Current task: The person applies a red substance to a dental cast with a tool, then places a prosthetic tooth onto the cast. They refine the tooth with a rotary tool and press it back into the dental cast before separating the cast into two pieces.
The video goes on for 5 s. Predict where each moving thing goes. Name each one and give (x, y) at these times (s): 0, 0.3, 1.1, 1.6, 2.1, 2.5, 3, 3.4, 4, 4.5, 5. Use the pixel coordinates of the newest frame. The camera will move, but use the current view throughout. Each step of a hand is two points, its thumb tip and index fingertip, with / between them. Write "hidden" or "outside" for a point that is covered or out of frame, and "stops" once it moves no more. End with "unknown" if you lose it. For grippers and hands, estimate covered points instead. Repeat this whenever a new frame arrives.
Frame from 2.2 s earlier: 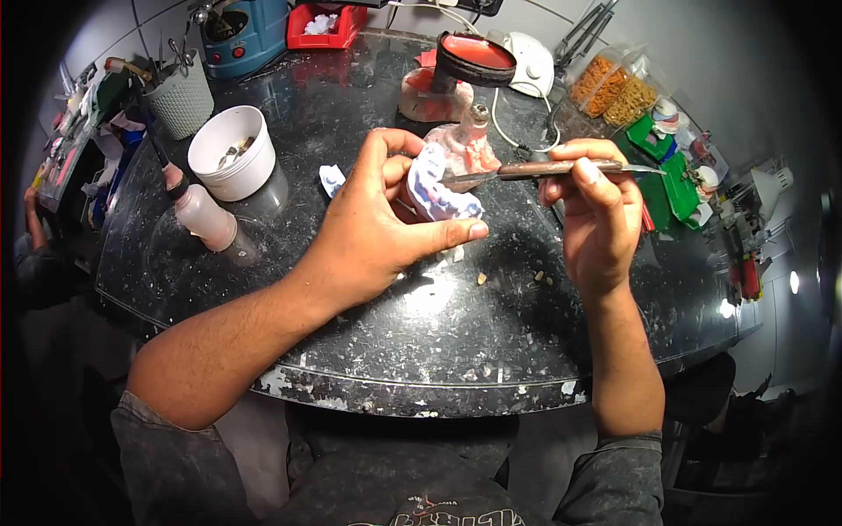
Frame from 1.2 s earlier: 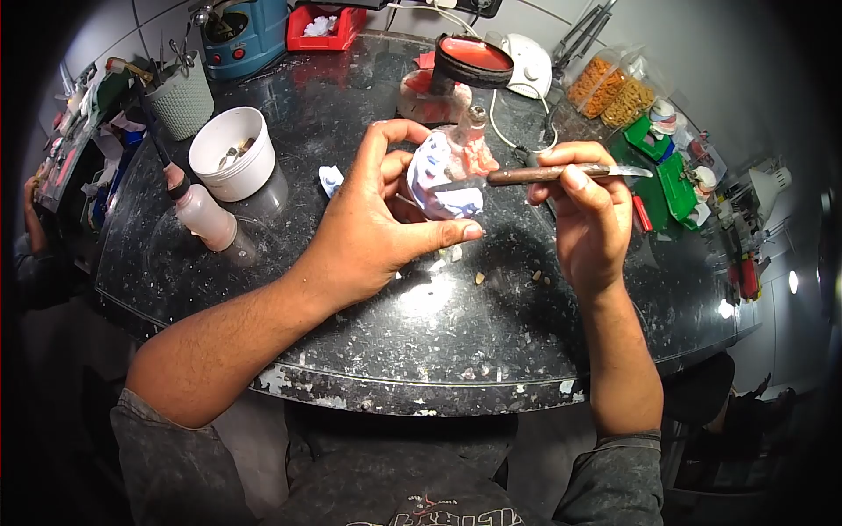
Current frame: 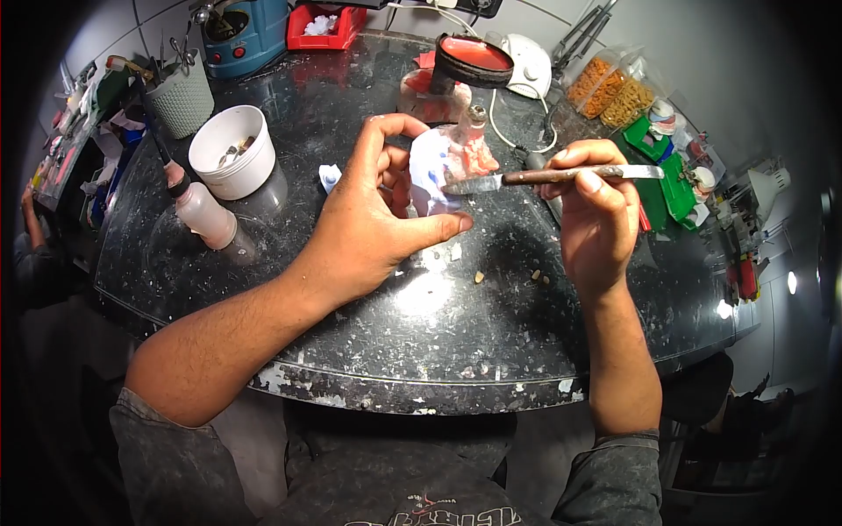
wooden-handled wax knife: (553, 175) (555, 176) (555, 173) (555, 170) (600, 95) (576, 75) (568, 100) (587, 128) (568, 161) (561, 164) (563, 167)
left hand: (465, 224)/(427, 133) (465, 223)/(426, 133) (467, 226)/(428, 131) (466, 225)/(429, 131) (469, 231)/(432, 142) (470, 235)/(426, 150) (469, 233)/(427, 153) (470, 223)/(423, 150) stops
right hand: (588, 175)/(561, 155) (591, 175)/(566, 153) (592, 170)/(565, 151) (590, 170)/(563, 151) (606, 105)/(602, 85) (570, 82)/(567, 64) (600, 113)/(581, 97) (598, 129)/(582, 115) (586, 158)/(565, 141) (570, 164)/(552, 146) (575, 168)/(555, 146)

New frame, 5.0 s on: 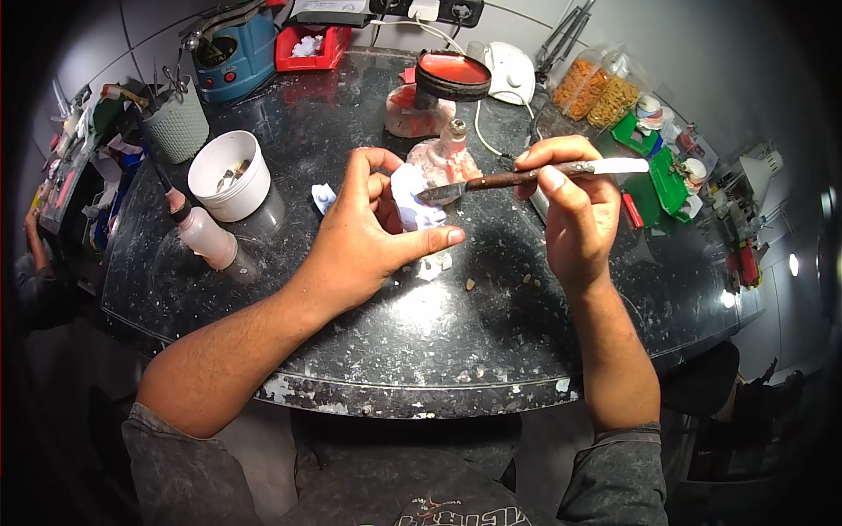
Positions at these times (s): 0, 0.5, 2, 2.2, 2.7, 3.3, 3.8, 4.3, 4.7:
pale blue dental cast: (413, 200) (413, 199) (415, 199) (434, 212) (413, 211) (415, 207) (427, 194) (435, 212) (438, 215)
wooden-handled wax knife: (533, 175) (530, 168) (541, 166) (576, 181) (541, 192) (506, 203) stops
small ivory prosthetic tooth: (470, 284) (470, 284) (470, 284) (470, 284) (470, 284) (478, 238) (486, 187) (481, 191) (496, 164)
left hand: (456, 233)/(405, 167) (455, 235)/(410, 167) (453, 233)/(418, 172) (460, 232)/(451, 189) (393, 165)/(453, 210) (388, 161)/(463, 206) (442, 223)/(406, 148) (465, 245)/(444, 152) (457, 249)/(443, 149)
right hand: (548, 174)/(529, 154) (546, 164)/(529, 149) (563, 159)/(544, 145) (589, 122)/(575, 143) (530, 193)/(539, 176) (485, 268)/(483, 253) (503, 190)/(494, 175) (506, 197)/(497, 174) (523, 172)/(521, 137)

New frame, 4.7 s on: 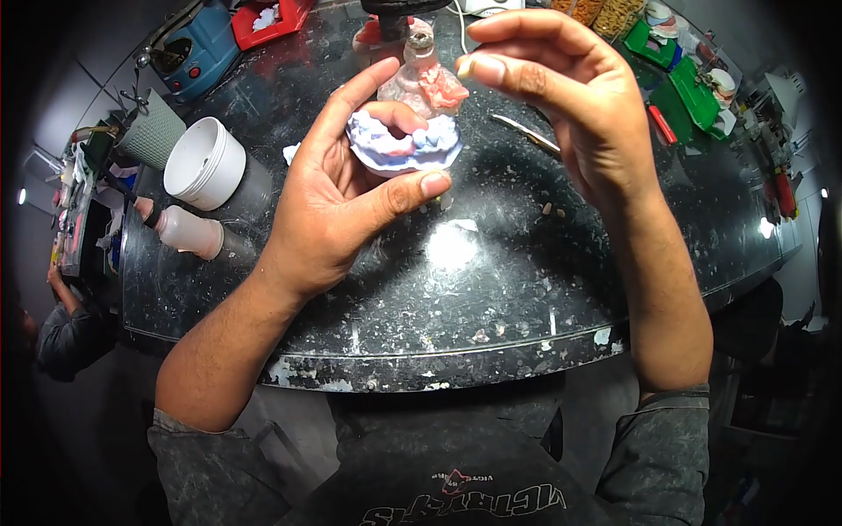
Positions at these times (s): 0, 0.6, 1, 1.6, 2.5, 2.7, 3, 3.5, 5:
pale blue dental cast: (403, 145) (382, 141) (379, 144) (381, 149) (368, 144) (368, 144) (368, 144) stops
small ivory prosthetic tooth: (463, 66) (438, 121) (426, 135) (423, 148) (404, 137) (405, 134) (408, 141) (403, 138) (380, 140)
left hand: (432, 182)/(398, 68) (430, 176)/(387, 58) (430, 181)/(390, 60) (424, 185)/(392, 67) (419, 175)/(377, 56) (421, 178)/(379, 59) (422, 178)/(381, 57) (426, 180)/(385, 62) (418, 178)/(377, 58)
right hand: (498, 67)/(486, 26) (465, 112)/(450, 68) (448, 140)/(438, 99) (445, 151)/(431, 111) (425, 146)/(412, 130) (424, 142)/(416, 125) (424, 149)/(422, 127) (421, 166)/(416, 120) (415, 177)/(400, 113)

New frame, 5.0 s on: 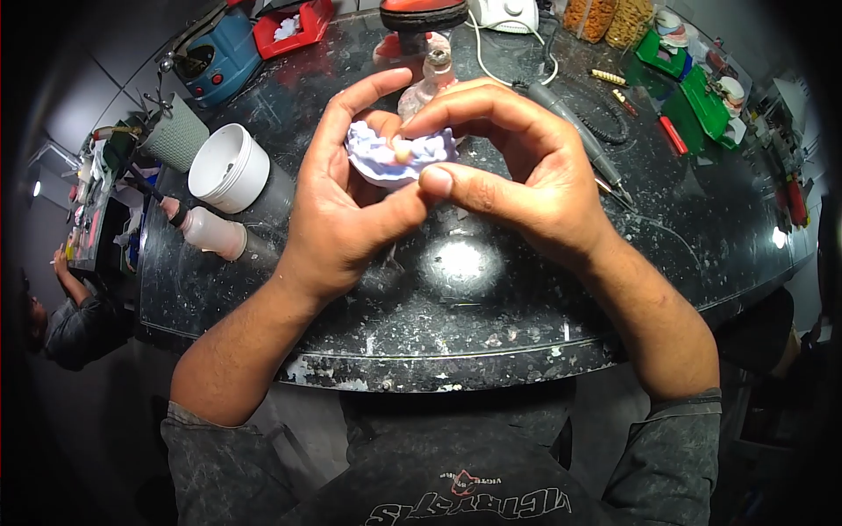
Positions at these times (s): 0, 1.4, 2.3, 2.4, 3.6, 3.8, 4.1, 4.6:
pale blue dental cast: (397, 155) (388, 159) (385, 159) (385, 159) (430, 148) (428, 144) (420, 189) (405, 223)
small ivory prosthetic tooth: (403, 153) (419, 153) (419, 149) (419, 150) (399, 132) (389, 125) (357, 94) (405, 111)
gray corded rotary tool: (574, 129) (574, 129) (574, 129) (574, 129) (574, 129) (574, 129) (574, 129) (599, 125)
left hand: (437, 188)/(399, 74) (434, 198)/(395, 74) (434, 194)/(393, 73) (434, 194)/(393, 74) (372, 132)/(391, 107) (357, 125)/(381, 100) (318, 98)/(346, 76) (372, 112)/(390, 84)
right hand: (435, 188)/(421, 128) (430, 174)/(422, 142) (425, 165)/(422, 144) (425, 167)/(422, 144) (461, 183)/(440, 113) (459, 182)/(442, 113) (454, 224)/(438, 195) (512, 107)/(525, 88)

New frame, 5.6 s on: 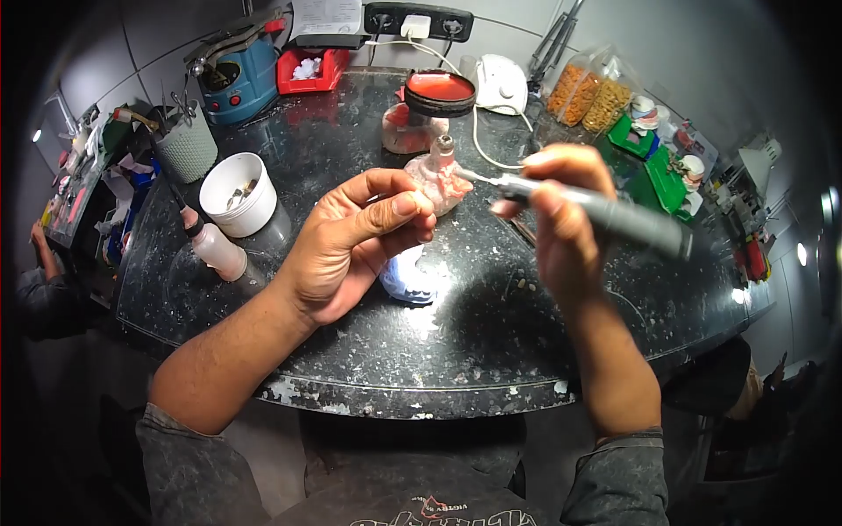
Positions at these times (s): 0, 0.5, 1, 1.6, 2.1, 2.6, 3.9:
small ivory prosthetic tooth: (424, 201) (417, 209) (418, 211) (417, 212) (419, 213) (416, 218) (416, 222)
gray corded rotary tool: (599, 214) (524, 276) (523, 282) (522, 285) (522, 274) (523, 284) (525, 292)
right hand: (533, 192)/(540, 163) (456, 264)/(489, 224) (449, 272)/(477, 230) (445, 278)/(469, 233) (451, 272)/(489, 224) (446, 282)/(470, 237) (442, 283)/(461, 237)

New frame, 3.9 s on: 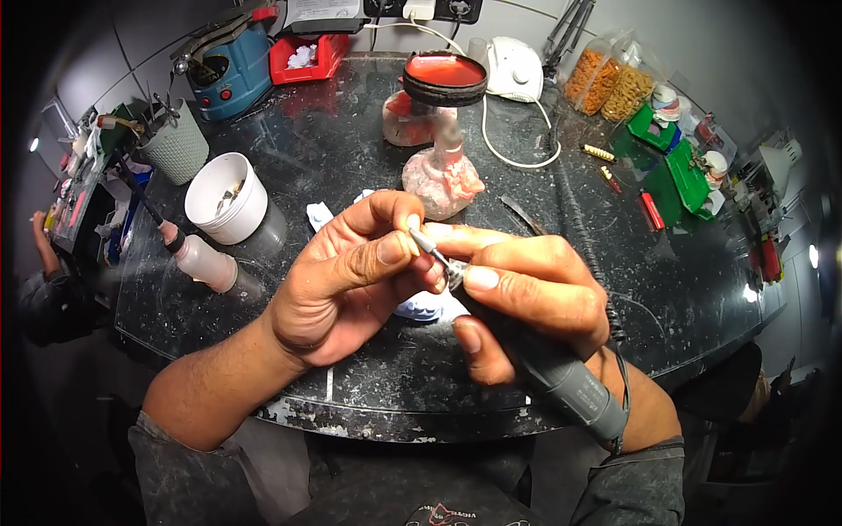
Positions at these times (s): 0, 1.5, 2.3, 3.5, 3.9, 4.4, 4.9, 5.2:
small ivory prosthetic tooth: (410, 245) (441, 265) (442, 246) (416, 221) (419, 229) stops
gray corded rotary tool: (546, 360) (552, 338) (556, 326) (566, 323) stops
left hand: (383, 233)/(410, 216) (426, 274)/(409, 244) (426, 259)/(423, 225) (398, 226)/(413, 171) (405, 236)/(390, 152) (406, 237)/(385, 155) stops
right hand: (443, 318)/(466, 276) (449, 274)/(506, 262) (459, 258)/(488, 236) (469, 265)/(494, 207) (456, 275)/(480, 228) stops

